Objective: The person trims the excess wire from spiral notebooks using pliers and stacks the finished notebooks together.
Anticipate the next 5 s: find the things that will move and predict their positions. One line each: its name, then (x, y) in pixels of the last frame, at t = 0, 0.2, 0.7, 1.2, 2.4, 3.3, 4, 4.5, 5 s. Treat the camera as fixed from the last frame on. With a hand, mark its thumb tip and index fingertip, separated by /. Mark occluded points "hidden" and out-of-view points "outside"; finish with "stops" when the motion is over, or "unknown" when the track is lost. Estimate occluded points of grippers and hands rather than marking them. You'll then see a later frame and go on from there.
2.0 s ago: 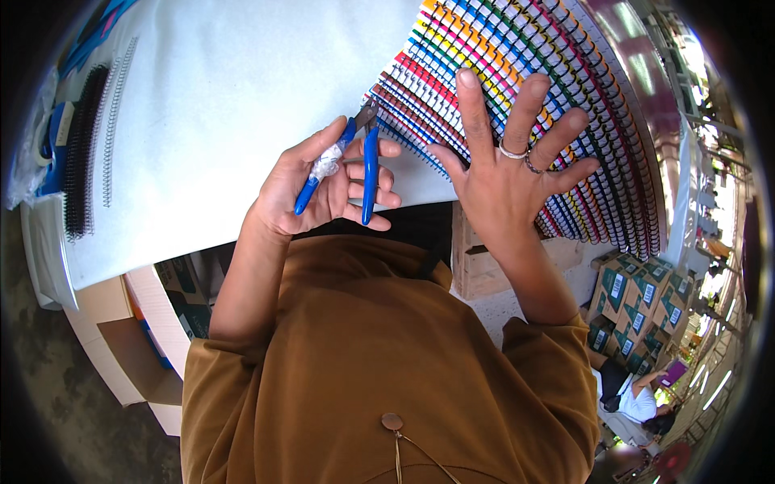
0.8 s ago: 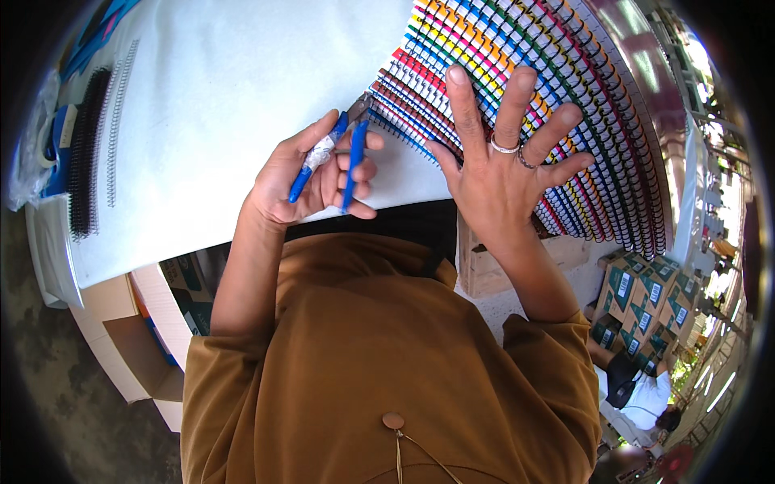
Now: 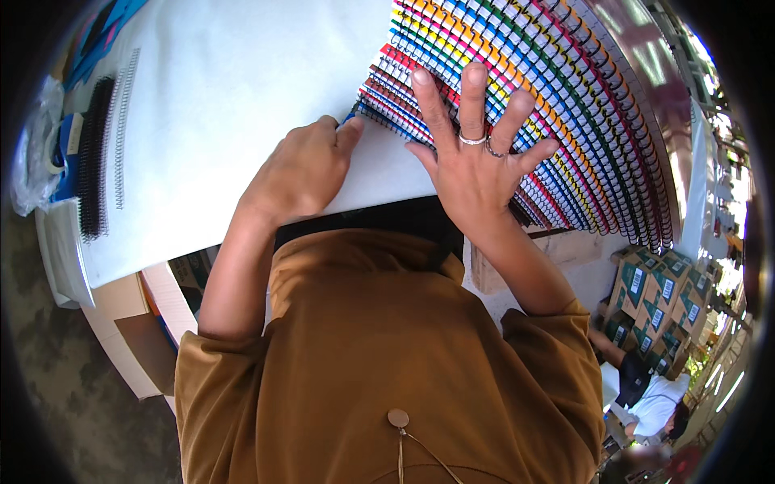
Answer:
blue-handled cutting pliers: (349, 119) (334, 147) (332, 152) (337, 126) (237, 99) (237, 99) (237, 99) (237, 99) (220, 88)
large stack of spiral notebooks: (527, 109) (527, 109) (527, 109) (527, 109) (473, 41) outside (449, 15) (468, 5) (442, 33)
left hand: (359, 124)/(334, 137) (326, 115)/(373, 151) (346, 125)/(349, 155) (344, 146)/(333, 129) (306, 22)/(360, 18) (253, 101)/(291, 68) outside/(293, 4) outside (222, 107)/(211, 108)
right hand: (415, 138)/(406, 79) (420, 121)/(408, 72) (414, 138)/(392, 85) (417, 125)/(399, 85) (555, 106)/(540, 87) (558, 19)/outside (566, 164)/(555, 133) (651, 164)/(689, 165) (192, 20)/outside

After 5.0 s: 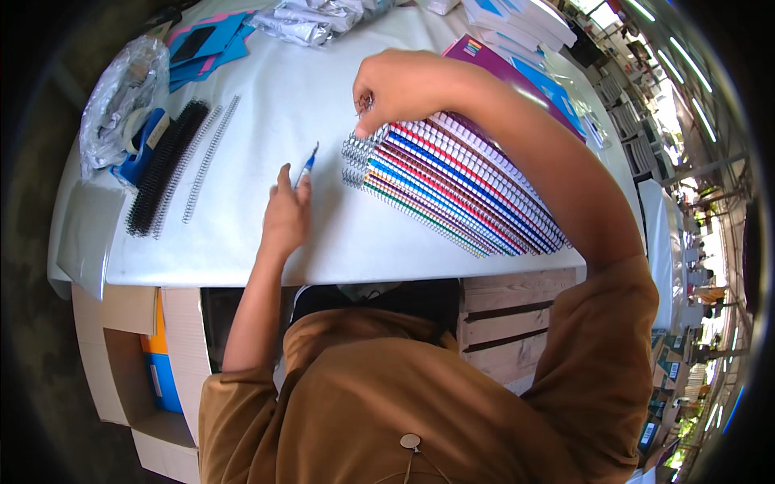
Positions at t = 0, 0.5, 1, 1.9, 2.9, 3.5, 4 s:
blue-handled cutting pliers: (306, 167) (394, 200) (390, 199) (387, 194) (376, 173) (383, 177) (380, 179)
left hand: (311, 181)/(293, 179) (373, 181)/(433, 187) (372, 181)/(424, 195) (369, 159)/(406, 197) (350, 139)/(411, 172) (355, 140)/(423, 169) (354, 143)/(409, 181)
right hand: (364, 119)/(361, 89) (362, 133)/(373, 120) (360, 128)/(370, 115) (357, 126)/(368, 115) (348, 118)/(363, 109) (341, 114)/(349, 105) (333, 110)/(343, 103)

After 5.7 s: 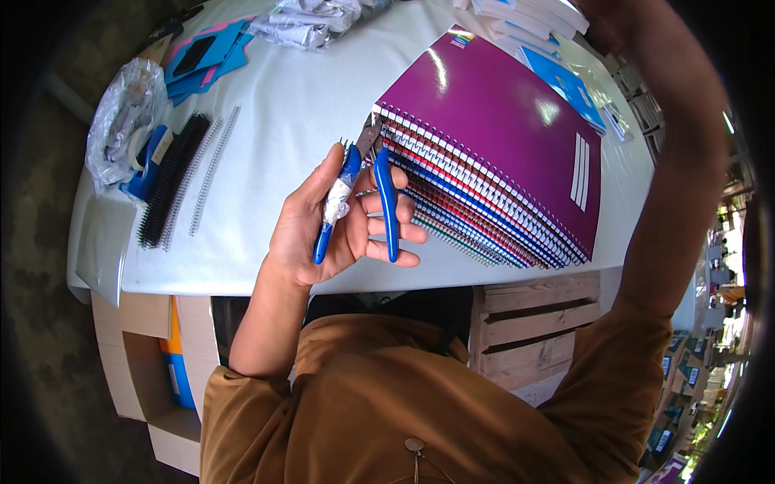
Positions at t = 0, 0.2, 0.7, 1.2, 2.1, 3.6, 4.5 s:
blue-handled cutting pliers: (361, 184) (359, 184) (354, 194) (354, 195) (360, 177) (270, 219) (270, 219)
left hand: (335, 144)/(405, 174) (346, 156)/(363, 180) (323, 162)/(396, 189) (333, 162)/(395, 186) (370, 183)/(352, 194) (84, 152)/(109, 123) (488, 203)/(515, 138)
right hand: (497, 15)/outside (415, 160)/(399, 97) (420, 141)/(389, 101) (424, 146)/(395, 97) (415, 163)/(386, 86) (305, 356)/(279, 268) (590, 85)/(569, 80)

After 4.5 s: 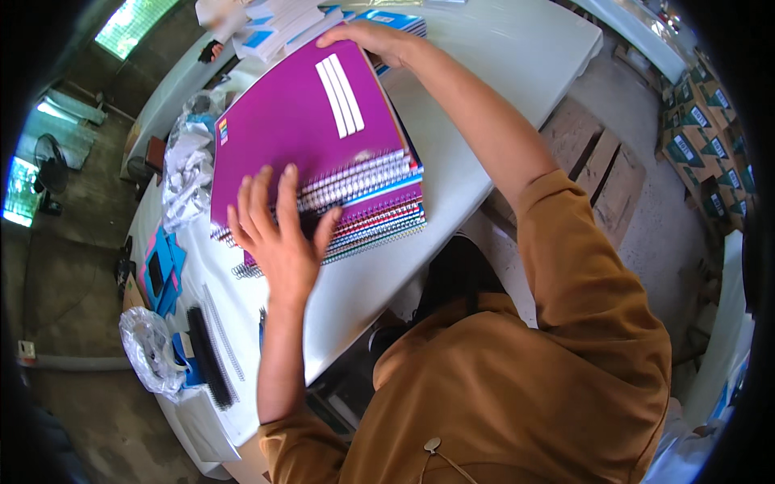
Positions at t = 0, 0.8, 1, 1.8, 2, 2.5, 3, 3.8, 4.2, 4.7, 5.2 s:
blue-handled cutting pliers: (263, 324) (263, 324) (263, 324) (263, 324) (263, 324) (263, 324) (263, 324) (287, 320) (302, 291) (298, 298) (294, 296)
bundle of notebooks with purple and blue covers: (309, 133) (256, 94) (177, 96) (241, 116) (241, 48) (341, 5) (360, 28) stops
left hand: (341, 211)/(288, 168) (268, 155)/(172, 170) (114, 145)/(85, 171) (304, 235)/(270, 221) (273, 155)/(250, 146) (355, 18)/(351, 37) (259, 63)/(253, 83) (266, 315)/(286, 293) (283, 281)/(304, 263) (279, 287)/(310, 270) (277, 283)/(307, 270)
right hand: (313, 41)/(315, 50) (249, 24)/(264, 32) outside (357, 169)/(348, 78) (352, 78)/(355, 25) outside (389, 5)/outside (280, 260)/(271, 248) (266, 268)/(265, 257) (257, 265)/(260, 259) unknown

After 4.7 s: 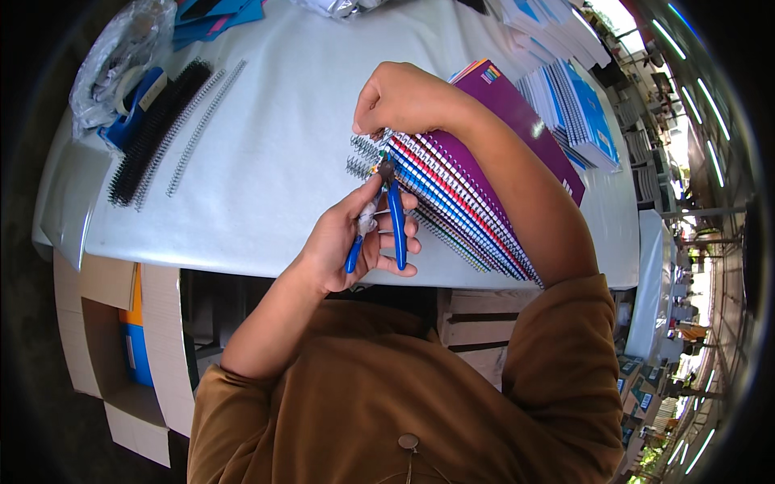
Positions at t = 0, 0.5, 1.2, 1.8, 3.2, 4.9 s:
blue-handled cutting pliers: (380, 211) (374, 203) (382, 203) (383, 201) (385, 184) (369, 195)
left hand: (367, 175)/(413, 202) (366, 167)/(410, 197) (360, 166)/(406, 206) (370, 163)/(400, 209) (353, 146)/(410, 188) (360, 156)/(400, 198)

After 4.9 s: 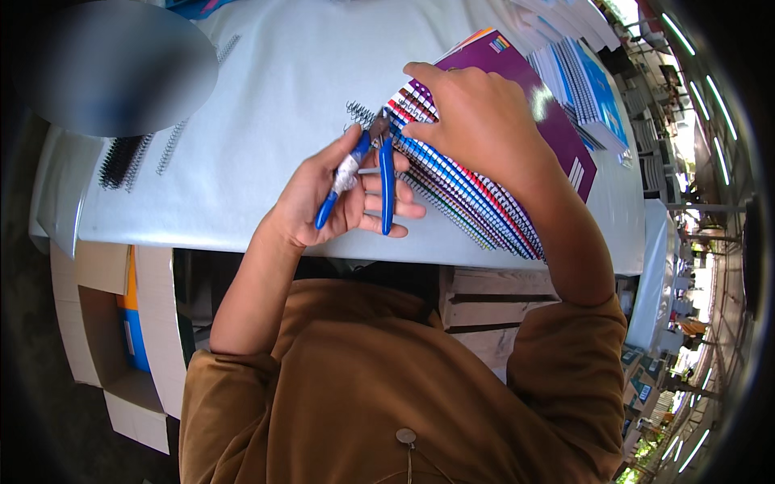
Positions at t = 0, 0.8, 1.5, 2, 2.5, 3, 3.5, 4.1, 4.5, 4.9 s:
blue-handled cutting pliers: (366, 165) (363, 178) (257, 146) stops
bundle of notebooks with purple and blue covers: hidden hidden hidden (516, 123) (531, 122) (620, 44) (575, 57) (554, 69) (542, 34) (558, 50)
light blue spiral notebook: hidden hidden hidden hidden hidden (605, 75) (566, 80) (665, 224) (548, 102) (565, 131)
left hand: (355, 122)/(399, 167) (359, 146)/(357, 175) (122, 74)/(145, 46) (460, 187)/(515, 134) (486, 166)/(532, 122) (608, 68)/outside (515, 101)/(459, 32) (528, 71)/(485, 25) (482, 72)/(466, 34) (475, 175)/(436, 52)
right hand: (419, 129)/(417, 74) (413, 133)/(428, 70) (114, 93)/(120, 50) (570, 95)/(565, 105) (582, 109)/(563, 110) (689, 101)/(642, 75) (596, 156)/(601, 111) (697, 254)/(705, 248) (577, 172)/(579, 163) (590, 161)/(598, 120)

